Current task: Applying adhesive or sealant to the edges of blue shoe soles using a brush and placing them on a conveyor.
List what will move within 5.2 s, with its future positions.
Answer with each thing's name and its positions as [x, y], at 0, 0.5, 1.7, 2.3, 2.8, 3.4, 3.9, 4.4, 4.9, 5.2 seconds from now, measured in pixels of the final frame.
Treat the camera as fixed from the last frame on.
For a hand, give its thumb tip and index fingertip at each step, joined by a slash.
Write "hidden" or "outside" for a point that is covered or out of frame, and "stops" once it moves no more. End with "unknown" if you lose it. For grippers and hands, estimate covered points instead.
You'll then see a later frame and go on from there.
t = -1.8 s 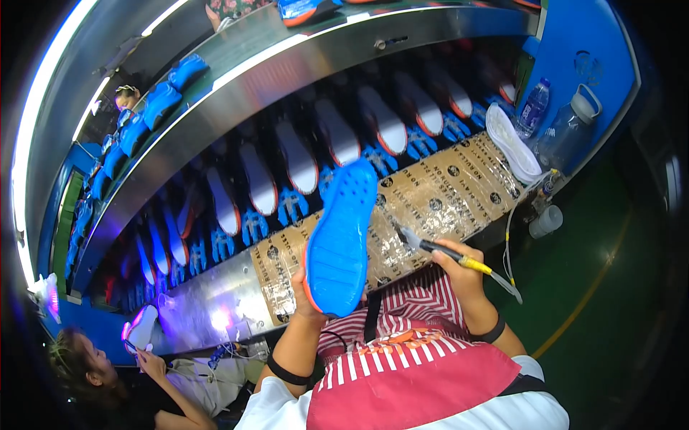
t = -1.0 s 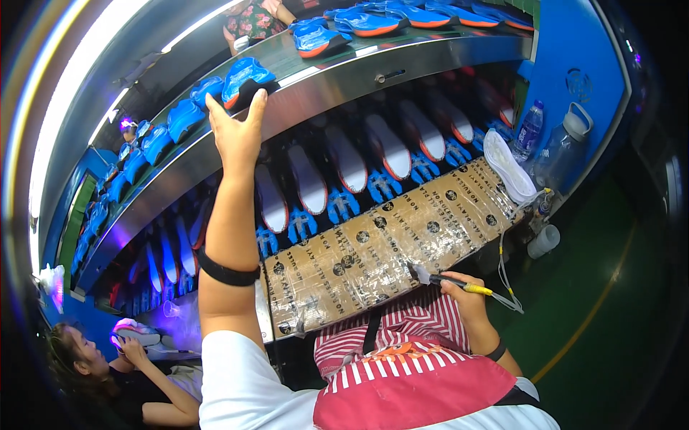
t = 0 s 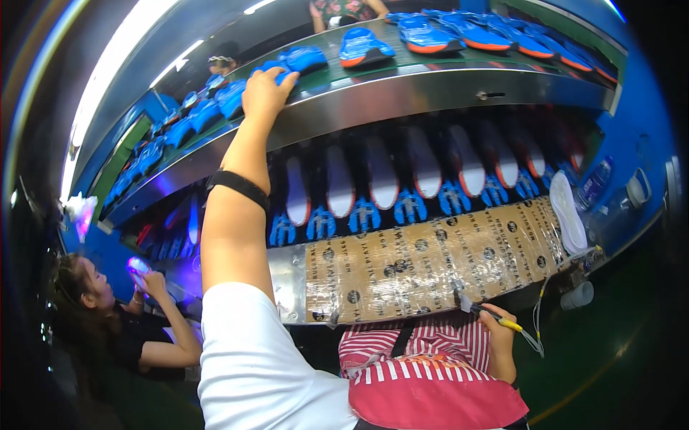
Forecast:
glue brush with yellow and black handle: [490, 314] [487, 315] [483, 313] [501, 313] [481, 289] [447, 335] [442, 326] [431, 344] stops
blue shoe sole with orange trim: [271, 73] [247, 82] [296, 95] [389, 192] [443, 274] [416, 256] [388, 247] [419, 245] [441, 294] [427, 298]
left hand: [294, 75]/[280, 69] [256, 88]/[242, 88] [222, 119]/[218, 108] [369, 216]/[415, 206] [421, 292]/[452, 293] [400, 286]/[437, 274] [371, 271]/[419, 261] [389, 265]/[417, 261] [423, 282]/[425, 291] [417, 283]/[414, 293]
right hand: [481, 315]/[483, 306] [476, 316]/[479, 306] [475, 314]/[476, 306] [494, 314]/[494, 304] [466, 287]/[475, 272] [434, 324]/[439, 310] [425, 334]/[428, 317] [421, 352]/[418, 339] stops

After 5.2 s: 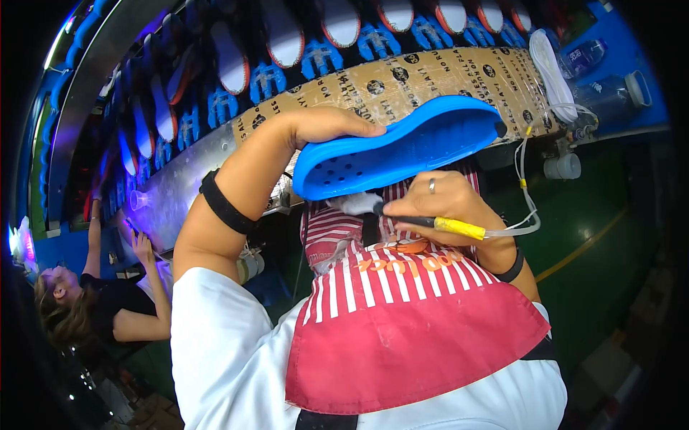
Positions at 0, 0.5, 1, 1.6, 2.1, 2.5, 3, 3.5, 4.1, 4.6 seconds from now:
glue brush with yellow and black handle: [415, 219] [414, 211] [438, 181] [447, 146] [391, 156] [375, 172] [403, 183] [420, 173] [417, 183] [402, 218]
blue shoe sole with orange trim: [398, 150] [378, 150] [314, 111] [371, 120] [380, 102] [368, 99] [341, 82] [324, 65] [340, 57] [417, 108]
left hand: [382, 129]/[380, 145] [357, 132]/[357, 146] [261, 116]/[309, 90] [319, 136]/[380, 127] [328, 143]/[371, 122] [321, 140]/[363, 117] [301, 118]/[364, 91] [280, 104]/[346, 73] [274, 107]/[346, 64] [320, 96]/[363, 89]
right hand: [401, 227]/[394, 214] [404, 215]/[398, 200] [424, 195]/[423, 171] [429, 148]/[429, 129] [382, 139]/[389, 117] [378, 162]/[379, 139] [378, 195]/[375, 170] [400, 189]/[398, 160] [403, 193]/[399, 168] [393, 227]/[385, 210]

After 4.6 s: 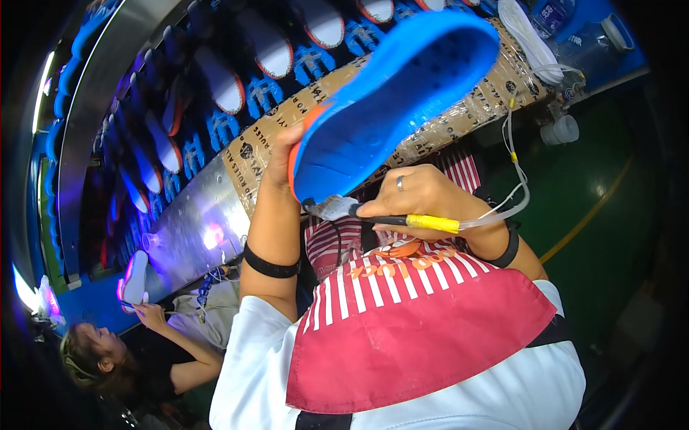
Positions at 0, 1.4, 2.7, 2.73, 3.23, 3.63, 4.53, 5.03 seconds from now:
glue brush with yellow and black handle: [388, 219] [399, 168] [446, 150] [445, 148] [456, 155] [456, 165] [461, 173] [455, 171]
blue shoe sole with orange trim: [388, 107] [370, 154] [300, 110] [300, 108] hidden hidden hidden hidden
left hand: [290, 119]/[334, 99] [318, 154]/[348, 148] [284, 157]/[237, 123] [283, 151]/[235, 118] [52, 140]/[48, 125] unknown
right hand: [382, 228]/[369, 215] [387, 180]/[383, 168] [433, 156]/[432, 136] [433, 154]/[433, 136] [445, 159]/[444, 143] [444, 168]/[444, 152] [449, 178]/[449, 163] [444, 177]/[443, 161]

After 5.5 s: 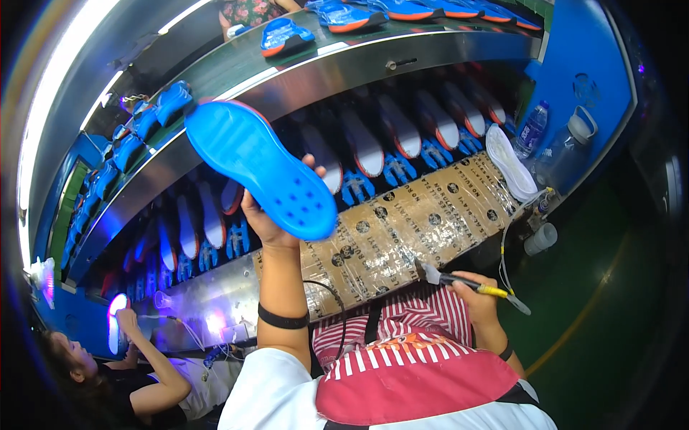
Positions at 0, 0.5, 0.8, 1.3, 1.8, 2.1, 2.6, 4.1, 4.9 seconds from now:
glue brush with yellow and black handle: [461, 282] [433, 252] [404, 309] [400, 306] [393, 324] [390, 327] [388, 335] [419, 289] [367, 274]
blue shoe sole with orange trim: [262, 169] [382, 255] [366, 251] [343, 245] [330, 226] [390, 240] [384, 278] [323, 266] [360, 251]
left hand: [244, 188]/[292, 153] [356, 266]/[403, 267] [357, 264]/[385, 258] [327, 262]/[378, 249] [313, 253]/[364, 240] [348, 243]/[369, 245] [379, 261]/[377, 275] [294, 270]/[332, 258] [324, 268]/[361, 250]
right hand: [455, 285]/[453, 275] [418, 256]/[421, 238] [389, 305]/[386, 290] [387, 311]/[385, 296] [388, 333]/[381, 318] [386, 332]/[378, 323] [382, 338]/[373, 331] [409, 298]/[406, 282] [364, 270]/[364, 254]

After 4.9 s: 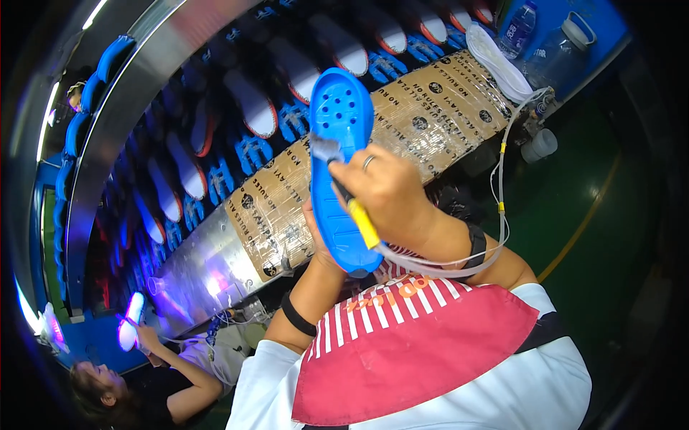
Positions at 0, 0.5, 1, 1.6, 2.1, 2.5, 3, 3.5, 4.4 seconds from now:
glue brush with yellow and black handle: [347, 196] [345, 238] [368, 224] [373, 246] [380, 257] [382, 273] [383, 265] [380, 267] [413, 208]
blue shoe sole with orange trim: [339, 170] [318, 163] [291, 162] [282, 155] [298, 160] [359, 184] [349, 221] [334, 219] [347, 222]
left hand: [302, 197]/[341, 169] [288, 200]/[334, 161] [261, 196]/[314, 149] [242, 198]/[296, 145] [239, 195]/[305, 144] [298, 173]/[333, 167] [323, 187]/[343, 197] [303, 194]/[327, 196] [309, 204]/[337, 195]
right hand: [343, 190]/[338, 172] [337, 234]/[329, 216] [352, 246]/[341, 224] [364, 261]/[352, 238] [375, 272]/[361, 255] [376, 281]/[359, 272] [376, 273]/[364, 267] [369, 277]/[361, 262] [394, 217]/[392, 203]

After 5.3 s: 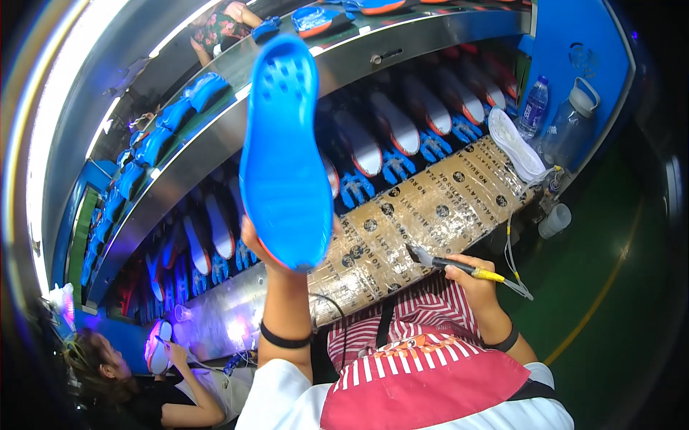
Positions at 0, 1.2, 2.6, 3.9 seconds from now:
glue brush with yellow and black handle: [456, 266] [463, 280] [463, 264] [412, 307]
blue shoe sole with orange trim: [284, 156] [252, 45] [270, 44] hidden
blue shoe sole with orange trim: [206, 90] [206, 90] [382, 234] [349, 230]
left hand: [240, 214]/[291, 157] [264, 51]/[213, 48] [359, 252]/[400, 240] [337, 258]/[377, 229]
right hand: [448, 270]/[446, 258] [455, 284]/[454, 272] [450, 267]/[447, 251] [398, 321]/[393, 304]

